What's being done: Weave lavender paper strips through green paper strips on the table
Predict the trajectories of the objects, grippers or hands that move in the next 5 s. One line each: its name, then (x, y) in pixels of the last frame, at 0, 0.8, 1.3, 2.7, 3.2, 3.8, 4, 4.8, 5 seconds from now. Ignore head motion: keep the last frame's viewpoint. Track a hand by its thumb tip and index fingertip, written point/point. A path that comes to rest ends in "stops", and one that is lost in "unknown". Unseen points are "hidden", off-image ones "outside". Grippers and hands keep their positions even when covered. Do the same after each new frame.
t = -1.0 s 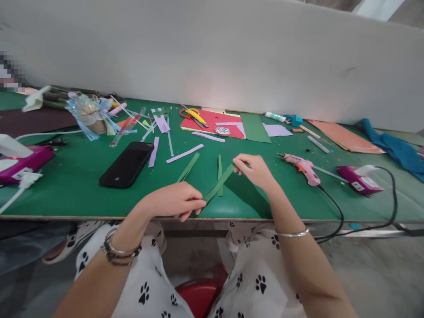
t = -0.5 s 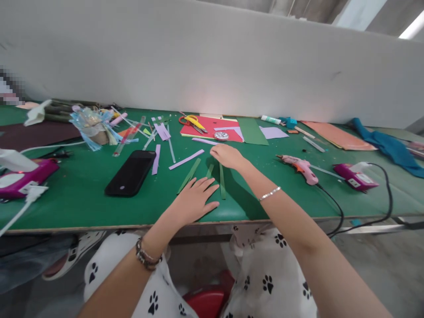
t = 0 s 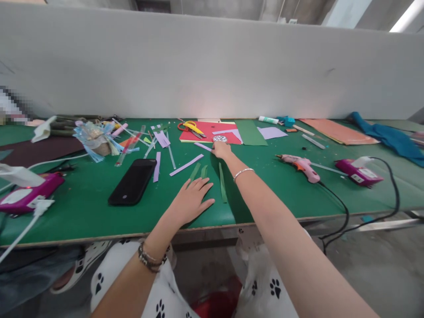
lavender paper strip: (205, 147) (218, 136) (202, 178) (224, 182) (229, 177) (238, 174) (241, 174) (216, 199) (211, 194)
left hand: (213, 200)/(212, 185) (207, 177)/(194, 156) (194, 165)/(202, 169) (212, 176)/(211, 190) (211, 179)/(214, 189) (213, 185)/(206, 203) (212, 192)/(200, 209) (222, 183)/(224, 197) (213, 175)/(216, 190)
right hand: (213, 151)/(212, 150) (222, 149)/(225, 150) (210, 182)/(211, 180) (212, 170)/(226, 184) (221, 163)/(231, 178) (246, 151)/(252, 165) (254, 146)/(259, 160) (227, 168)/(214, 173) (230, 176)/(215, 178)

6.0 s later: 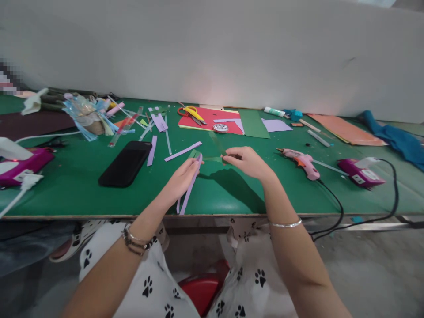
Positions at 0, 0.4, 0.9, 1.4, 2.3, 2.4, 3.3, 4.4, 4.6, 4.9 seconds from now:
lavender paper strip: (191, 183) (194, 181) (181, 160) (176, 162) (175, 155) (174, 155) (168, 153) (185, 161) (185, 159) (182, 155)
green paper strip: (217, 154) (225, 147) (199, 169) (195, 174) (199, 175) (198, 175) (193, 173) (205, 161) (205, 160) (205, 156)
left hand: (198, 161)/(203, 167) (197, 165)/(200, 163) (182, 157)/(177, 153) (174, 145)/(164, 149) (164, 140)/(166, 146) (163, 141)/(167, 143) (162, 141)/(166, 136) (187, 155)/(191, 152) (195, 155)/(195, 153) (200, 161)/(195, 155)
right hand: (223, 158)/(228, 167) (229, 152)/(233, 160) (193, 173)/(201, 178) (188, 170)/(193, 174) (191, 171)/(194, 175) (189, 171)/(193, 174) (180, 181)/(185, 180) (197, 160)/(202, 159) (198, 160)/(205, 156) (200, 160)/(205, 154)

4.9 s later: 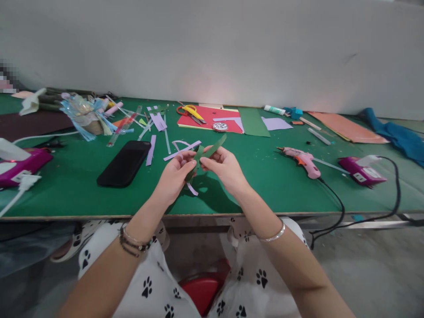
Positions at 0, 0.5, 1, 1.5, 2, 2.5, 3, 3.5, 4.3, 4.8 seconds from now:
lavender paper strip: (181, 155) (182, 154) (172, 149) (175, 146) (184, 145) (186, 143) (191, 157) (193, 167) (195, 177) (195, 166)
green paper strip: (203, 155) (203, 156) (199, 164) (190, 168) (187, 169) (190, 165) (189, 164) (197, 160) (200, 166) (202, 152)
left hand: (199, 160)/(194, 155) (193, 161)/(191, 160) (182, 158)/(183, 159) (179, 158)/(182, 156) (181, 160)/(182, 158) (186, 159)/(186, 157) (188, 158)/(187, 157) (197, 160)/(191, 171) (208, 172)/(203, 174) (202, 166)/(197, 164)
right hand: (198, 159)/(204, 153) (199, 160)/(200, 160) (210, 156)/(210, 155) (213, 178)/(200, 168) (198, 168)/(201, 170) (205, 157)/(206, 161) (202, 170)/(205, 173) (204, 164)/(197, 153) (209, 161)/(211, 168) (215, 155)/(217, 158)

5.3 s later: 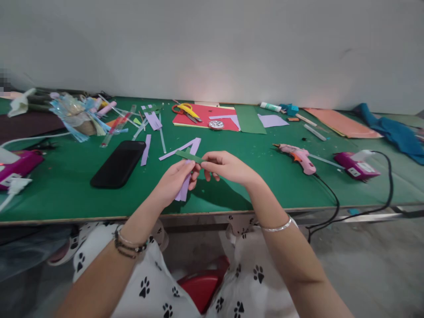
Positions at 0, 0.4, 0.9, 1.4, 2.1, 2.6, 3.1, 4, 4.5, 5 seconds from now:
lavender paper strip: (188, 170) (187, 170) (189, 178) (181, 191) (182, 194) (200, 195) (202, 190) (190, 173) (202, 154) (184, 144)
green paper strip: (192, 153) (192, 153) (192, 153) (192, 153) (192, 153) (192, 153) (192, 153) (188, 177) (206, 165) (225, 136)
green paper strip: (190, 157) (199, 143) (205, 149) (201, 164) (200, 164) (201, 163) (197, 157) (169, 151) (168, 145) (160, 143)
left hand: (199, 162)/(196, 170) (199, 163)/(194, 173) (194, 160)/(199, 163) (192, 155)/(198, 159) (203, 163)/(203, 159) (200, 166)/(202, 164) (191, 164)/(189, 161) (170, 165)/(164, 159) (172, 152)/(166, 151) (159, 146)/(158, 145)
right hand: (200, 165)/(202, 171) (204, 155)/(205, 163) (213, 161)/(222, 169) (211, 173)/(223, 176) (201, 163)/(208, 173) (202, 164)/(206, 170) (209, 152)/(205, 152) (196, 170)/(190, 169) (220, 161)/(220, 165) (224, 137)/(224, 140)

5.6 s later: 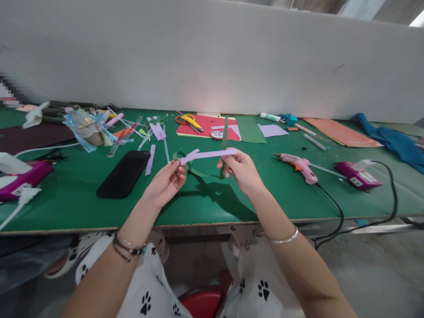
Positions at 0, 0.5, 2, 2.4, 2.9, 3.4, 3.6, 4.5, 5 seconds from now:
lavender paper strip: (209, 155) (207, 155) (206, 156) (213, 162) (217, 169) (226, 193) (217, 188) (216, 194) (215, 193)
green paper strip: (225, 144) (228, 161) (223, 150) (212, 155) (211, 161) (210, 176) (212, 175) (207, 172) (204, 175)
green paper strip: (180, 158) (178, 157) (175, 158) (180, 161) (191, 165) (199, 175) (198, 172) (200, 170) (200, 169)
left hand: (178, 163)/(178, 162) (182, 162)/(176, 163) (183, 164)/(178, 162) (191, 167)/(185, 166) (198, 174)/(192, 173) (204, 185)/(199, 174) (201, 185)/(196, 170) (202, 201)/(210, 183) (202, 199)/(205, 188)
right hand: (219, 152)/(221, 158) (233, 142)/(228, 155) (222, 159)/(221, 143) (212, 165)/(216, 141) (219, 171)/(215, 173) (214, 186)/(217, 187) (214, 182)/(218, 186) (211, 184)/(213, 187) (210, 184)/(206, 179)

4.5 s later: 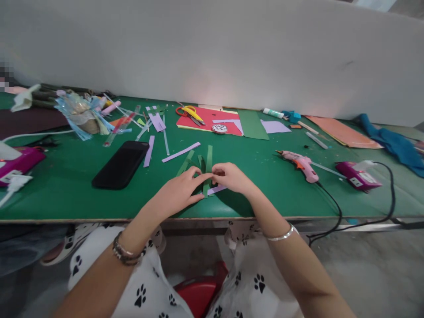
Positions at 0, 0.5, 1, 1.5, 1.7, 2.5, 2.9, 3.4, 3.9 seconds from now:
lavender paper strip: (217, 189) (216, 188) (217, 188) (217, 189) (217, 193) (236, 188) stops
green paper strip: (209, 166) (205, 169) (205, 168) (206, 169) (208, 171) (210, 168) (219, 170) (217, 172) (215, 172)
left hand: (202, 195)/(211, 178) (202, 194)/(206, 183) (204, 193)/(203, 183) (203, 191)/(209, 177) (203, 192)/(211, 180) (210, 194)/(216, 191) (211, 194)/(214, 194) (211, 195)/(212, 188) (209, 196)/(211, 184)
right hand: (212, 179)/(214, 182) (211, 178)/(207, 174) (214, 193)/(209, 187) (213, 193)/(213, 189) (217, 193)/(216, 192) (217, 185)/(216, 187) (223, 186)/(225, 187) (219, 186)/(223, 187) (218, 187)/(216, 186)

